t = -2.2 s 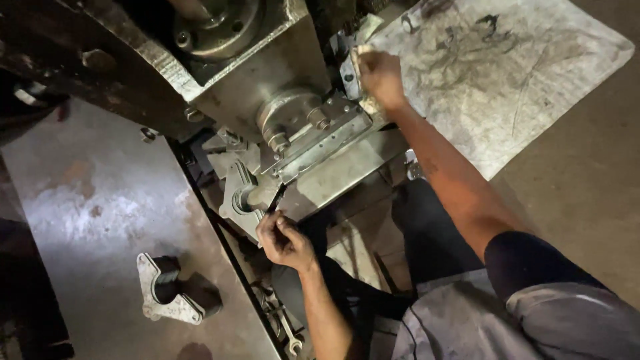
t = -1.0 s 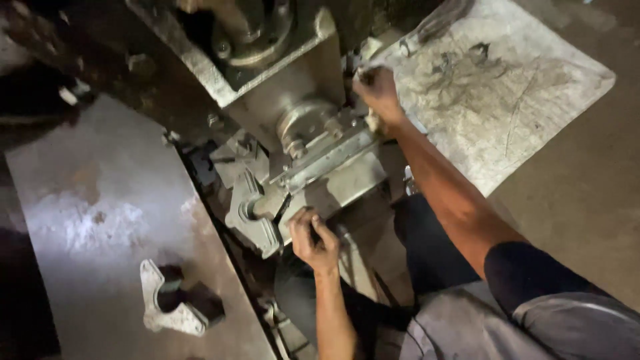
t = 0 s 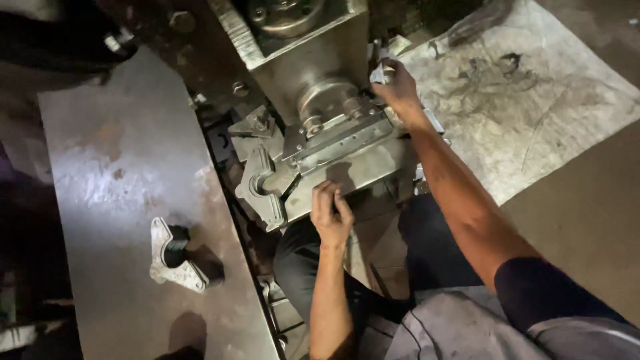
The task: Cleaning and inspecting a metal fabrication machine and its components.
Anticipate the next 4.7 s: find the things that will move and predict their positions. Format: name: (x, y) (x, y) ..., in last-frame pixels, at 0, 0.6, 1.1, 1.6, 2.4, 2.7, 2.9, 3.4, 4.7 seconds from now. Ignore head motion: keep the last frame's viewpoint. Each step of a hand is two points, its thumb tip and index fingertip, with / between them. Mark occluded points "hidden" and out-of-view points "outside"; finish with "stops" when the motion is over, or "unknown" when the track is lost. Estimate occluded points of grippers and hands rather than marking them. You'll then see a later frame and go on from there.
flat notched metal plate: (246, 188) (246, 188) (234, 196) (245, 196) (239, 195) (269, 197) (306, 175) (305, 162) (306, 185)
left hand: (332, 194)/(334, 187) (290, 193)/(288, 188) (234, 183)/(206, 180) (223, 190)/(226, 191) (231, 186)/(222, 200) (255, 182)/(253, 191) (293, 174)/(296, 182) (301, 167)/(309, 176) (300, 170)/(306, 184)
right hand: (372, 87)/(385, 63) (382, 154)/(383, 135) (336, 232)/(323, 219) (341, 220)/(334, 209) (336, 226)/(330, 215) (325, 199)/(316, 207) (328, 178)/(320, 188) (329, 172)/(329, 185) (323, 192)/(325, 209)

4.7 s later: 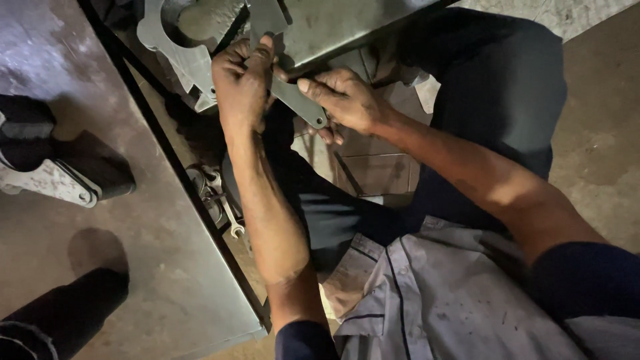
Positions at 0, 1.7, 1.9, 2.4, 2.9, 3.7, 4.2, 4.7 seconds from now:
flat notched metal plate: (275, 65) (268, 41) (267, 41) (261, 49) (258, 43) (266, 30) (275, 38) (266, 40)
left hand: (266, 37)/(275, 64) (267, 36)/(266, 38) (265, 38)/(261, 30) (258, 43)/(253, 43) (257, 45)/(250, 35) (268, 39)/(264, 35) (274, 46)/(265, 39) (273, 47)/(266, 46)

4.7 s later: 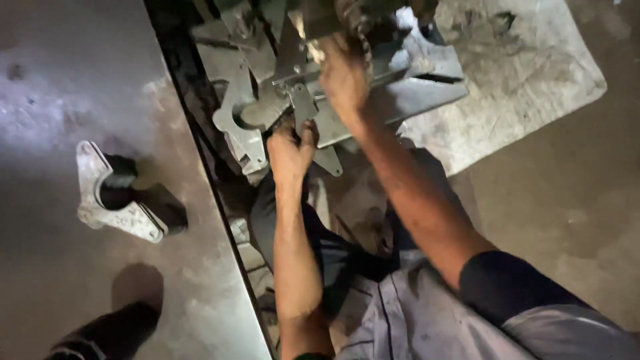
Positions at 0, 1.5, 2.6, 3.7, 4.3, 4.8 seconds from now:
stained cream rag: (315, 45) (348, 61) (352, 73) (378, 73) (371, 81) (343, 95)
flat notched metal plate: (305, 118) (309, 124) (314, 131) (309, 131) (307, 136) (306, 144)
left hand: (311, 123)/(303, 122) (309, 131)/(304, 129) (314, 138)/(307, 131) (312, 137)/(304, 137) (308, 138)/(300, 140) (302, 141)/(297, 133)
right hand: (329, 64)/(321, 49) (361, 66)/(354, 51) (368, 73)/(365, 53) (367, 89)/(365, 69) (315, 88)/(321, 67) (335, 122)/(328, 115)

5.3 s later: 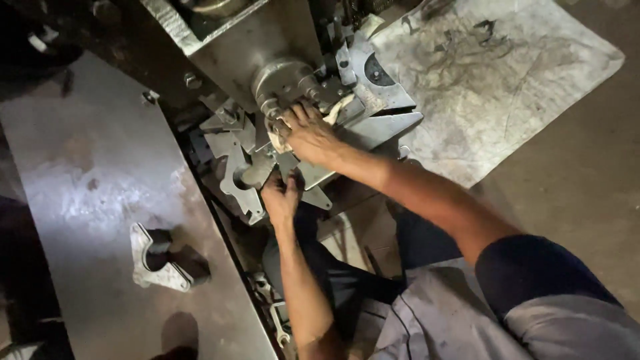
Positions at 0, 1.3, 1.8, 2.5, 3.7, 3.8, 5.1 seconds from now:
stained cream rag: (295, 130) (318, 118) (365, 121) (380, 84) (377, 93) (378, 87) (367, 96)
flat notched metal plate: (293, 175) (291, 173) (294, 172) (291, 168) (294, 166) (295, 169) (280, 145)
right hand: (292, 139)/(286, 126) (325, 120)/(321, 116) (358, 114)/(362, 101) (374, 58)/(367, 53) (382, 61)/(375, 53) (398, 69)/(395, 60) (308, 154)/(307, 165)

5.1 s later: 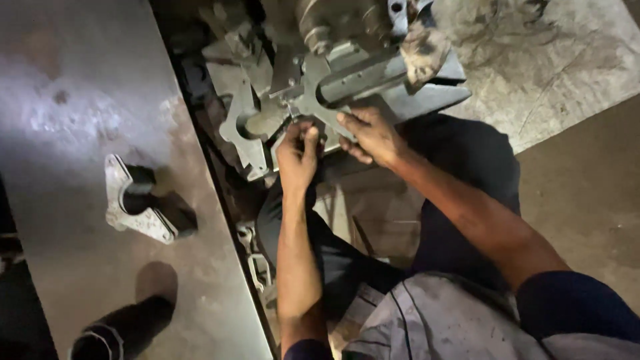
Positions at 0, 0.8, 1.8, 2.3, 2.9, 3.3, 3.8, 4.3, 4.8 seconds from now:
stained cream rag: (424, 52) (424, 52) (424, 52) (424, 52) (424, 52) (424, 52) (424, 52) (415, 69) (423, 60)
flat notched metal plate: (311, 100) (302, 97) (324, 116) (313, 129) (339, 89) (338, 87) (338, 101) hidden hidden
flat notched metal plate: (230, 130) (230, 130) (230, 130) (230, 130) (230, 130) (230, 130) (245, 151) (233, 155) (310, 117)
left hand: (313, 129)/(312, 127) (315, 134)/(313, 134) (310, 131)/(296, 121) (288, 128)/(289, 128) (344, 135)/(348, 130) (329, 134)/(330, 128) (238, 130)/(210, 138) (219, 140)/(211, 153) (302, 118)/(304, 130)
right hand: (341, 118)/(336, 130) (323, 110)/(325, 128) (370, 82)/(338, 109) (363, 130)/(345, 110) (347, 114)/(345, 106) (343, 114)/(342, 108) (361, 110)/(361, 77) (435, 53)/(431, 47) (400, 94)/(376, 106)

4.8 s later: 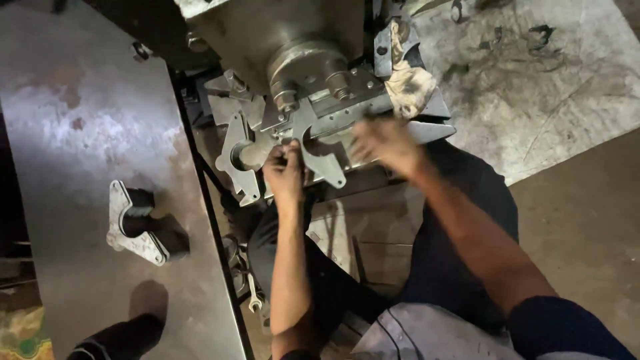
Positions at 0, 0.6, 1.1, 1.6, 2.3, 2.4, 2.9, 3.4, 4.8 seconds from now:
flat notched metal plate: (298, 142) (295, 125) (295, 129) (305, 128) (324, 116) (325, 114) (329, 112) (323, 132) hidden
flat notched metal plate: (226, 160) (226, 160) (226, 160) (226, 160) (226, 160) (226, 160) (231, 172) (235, 168) (291, 118)
left hand: (291, 143)/(294, 154) (287, 143)/(292, 150) (287, 152)/(282, 149) (291, 145)/(292, 140) (315, 149)/(316, 140) (308, 150)/(308, 141) (217, 164)/(203, 165) (229, 160)/(220, 182) (288, 140)/(289, 145)
right hand: (382, 122)/(361, 132) (318, 139)/(318, 150) (321, 123)/(312, 145) (350, 125)/(334, 123) (335, 144)/(332, 135) (335, 143)/(333, 136) (336, 141)/(332, 138) (349, 120)/(353, 96) (317, 141)/(321, 156)

